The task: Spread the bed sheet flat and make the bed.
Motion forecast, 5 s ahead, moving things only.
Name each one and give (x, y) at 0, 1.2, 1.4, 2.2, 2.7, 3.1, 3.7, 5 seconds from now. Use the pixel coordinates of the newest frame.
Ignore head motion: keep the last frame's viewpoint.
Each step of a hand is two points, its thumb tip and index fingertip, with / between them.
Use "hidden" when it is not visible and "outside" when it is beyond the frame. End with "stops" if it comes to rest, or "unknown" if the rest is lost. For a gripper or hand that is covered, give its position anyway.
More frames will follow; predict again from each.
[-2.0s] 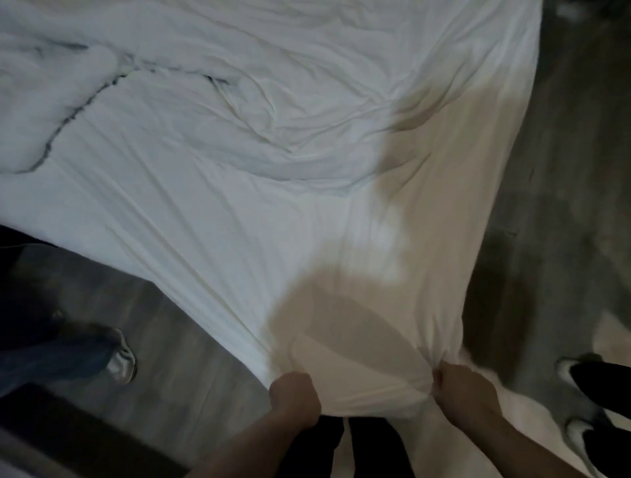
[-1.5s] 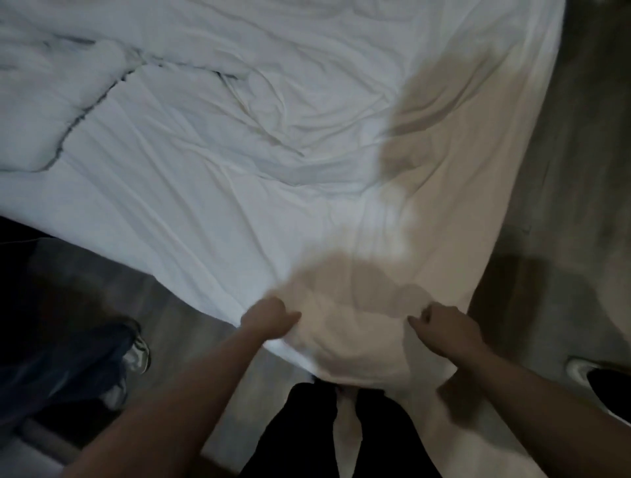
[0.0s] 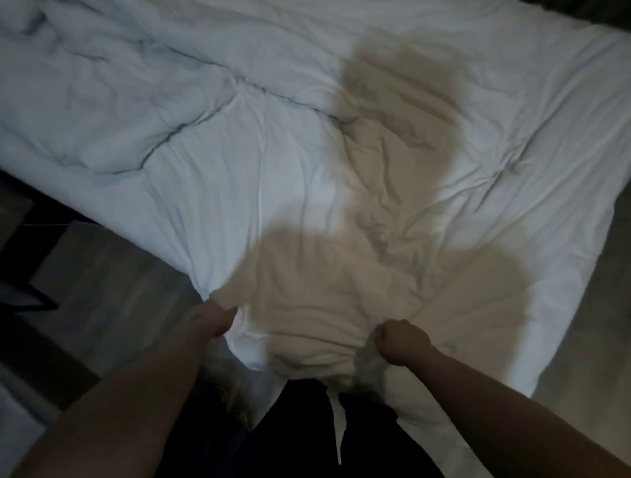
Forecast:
white duvet sheet: (350, 177) (277, 103) (256, 101) (235, 82) (121, 29) (118, 37) (53, 34) (127, 58)
left hand: (235, 304)/(215, 313) (151, 170)/(141, 173) (111, 186)/(105, 193) (20, 110)/(9, 121) outside (27, 81)/(24, 75) outside outside
right hand: (379, 332)/(381, 333) (196, 184)/(212, 171) (194, 190)/(210, 178) (134, 124)/(152, 113) (72, 94)/(115, 97) (112, 120)/(127, 116) (5, 139)/(21, 143) (114, 68)/(131, 57)

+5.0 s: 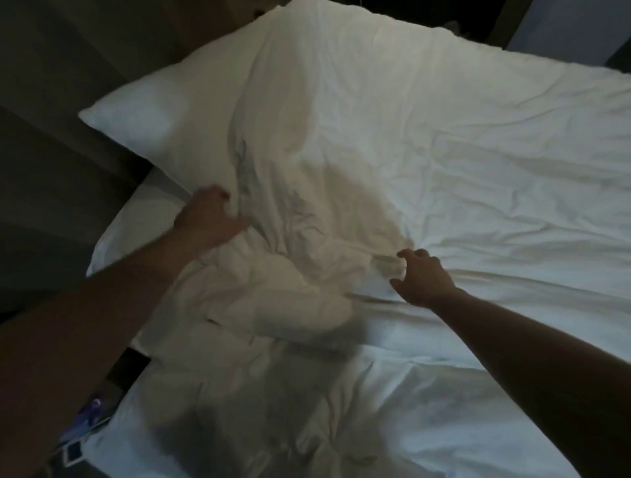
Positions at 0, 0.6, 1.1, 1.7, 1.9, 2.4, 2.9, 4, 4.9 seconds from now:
white duvet sheet: (404, 261) (399, 237) (391, 217) (394, 184) (390, 173) (390, 189) (400, 175) (413, 145) (438, 184)
left hand: (259, 224)/(225, 199) (266, 67)/(240, 43) (310, 60)/(241, 15) (314, 51)/(309, 31) (306, 6)/outside (353, 121)/(344, 84) (377, 99)/(359, 80) (398, 72)/(386, 55) (387, 173)/(368, 156)
right hand: (391, 280)/(400, 254) (435, 243)/(433, 228) (418, 187)/(421, 168) (428, 178)/(430, 177) (455, 125)/(453, 131) (392, 193)/(412, 173) (414, 154)/(423, 161) (445, 142)/(463, 126) (419, 201)/(438, 182)

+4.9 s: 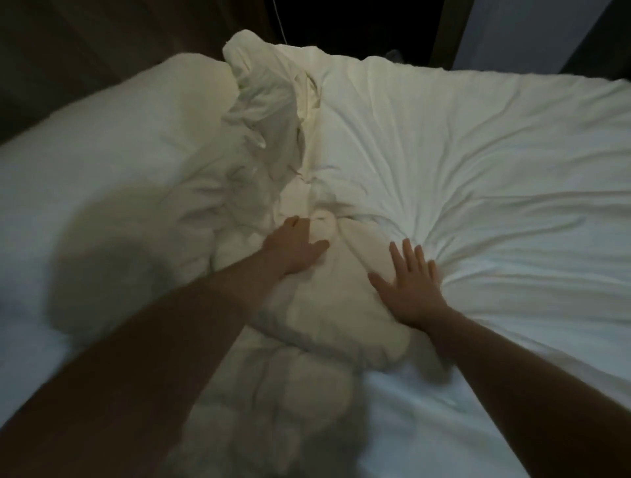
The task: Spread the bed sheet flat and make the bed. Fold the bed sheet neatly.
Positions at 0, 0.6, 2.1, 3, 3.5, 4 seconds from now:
white duvet sheet: (394, 241) (384, 353) outside outside outside outside
left hand: (327, 237)/(303, 215) (172, 414)/(132, 387) unknown
right hand: (372, 270)/(395, 239) outside/(374, 424) unknown

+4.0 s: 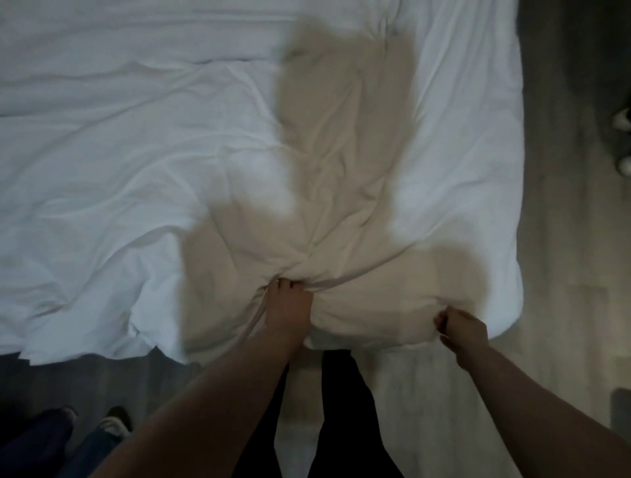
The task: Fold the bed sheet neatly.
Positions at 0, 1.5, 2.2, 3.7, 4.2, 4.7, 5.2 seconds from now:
white duvet sheet: (256, 168) (165, 107) (163, 93) (187, 120) (154, 124) (178, 63) (211, 14)
left hand: (294, 322)/(297, 316) (451, 247)/(455, 237) (385, 130)/(371, 162) (428, 408)/(424, 383) (363, 371)/(360, 333) (324, 222)/(321, 205) (302, 35)/(293, 1)
right hand: (448, 310)/(440, 317) (520, 318)/(544, 286) (546, 249)/(513, 246) outside outside outside/(630, 189) (509, 12)/outside

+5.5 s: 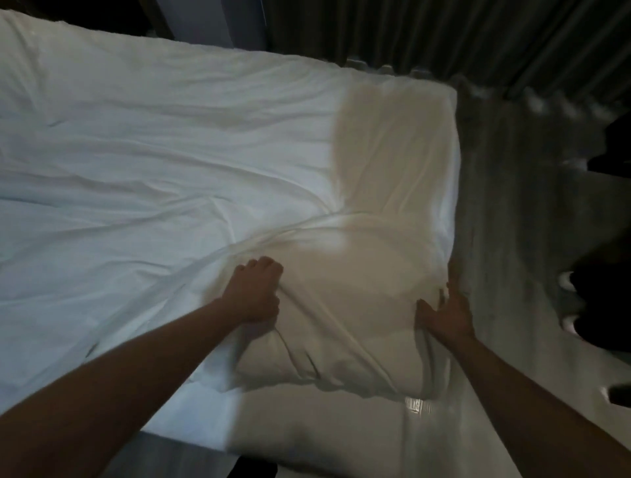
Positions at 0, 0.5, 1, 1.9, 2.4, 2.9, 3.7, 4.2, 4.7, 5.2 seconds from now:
white duvet sheet: (227, 197) (266, 200) (260, 206) (302, 204) (242, 209) (152, 230) (111, 222) (112, 191) (32, 199) outside
left hand: (275, 298)/(276, 272) (227, 285)/(223, 282) (242, 282)/(230, 257) (373, 240)/(363, 230) (254, 308)/(244, 273) (115, 391)/(74, 330) (8, 352)/(14, 334) (76, 243)/(67, 210) outside outside
right hand: (414, 303)/(441, 291) (448, 339)/(443, 348) (439, 334)/(434, 341) (435, 363)/(429, 375) (376, 336)/(393, 313) (191, 322)/(186, 275) (177, 315)/(199, 296) (179, 265)/(202, 236) (11, 280)/(19, 228) outside

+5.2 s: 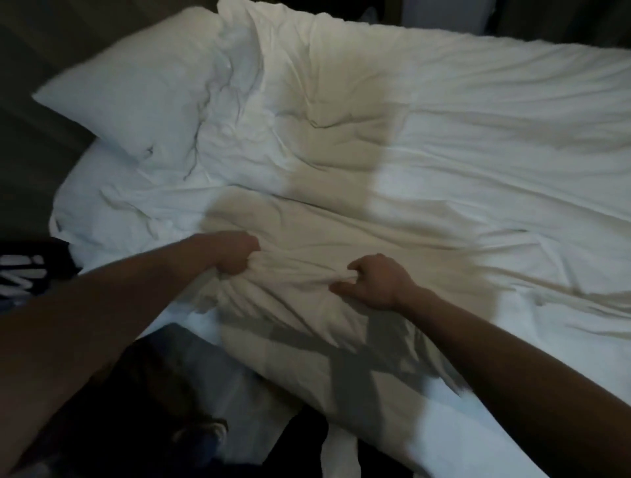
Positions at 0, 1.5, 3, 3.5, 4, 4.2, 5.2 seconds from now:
white duvet sheet: (375, 202) (279, 174) (277, 169) (259, 166) (247, 173) (247, 174) (254, 171)
left hand: (245, 260)/(254, 248) (157, 174)/(164, 170) (143, 163)/(136, 165) (89, 187)/(78, 200) (88, 213)/(75, 233) (118, 177)/(111, 187) (124, 139)/(106, 145)
right hand: (332, 281)/(349, 266) (277, 232)/(302, 216) (293, 196)/(306, 201) (256, 180)/(269, 190) (229, 204)/(245, 193) (213, 202)/(233, 188) (250, 163)/(282, 168)

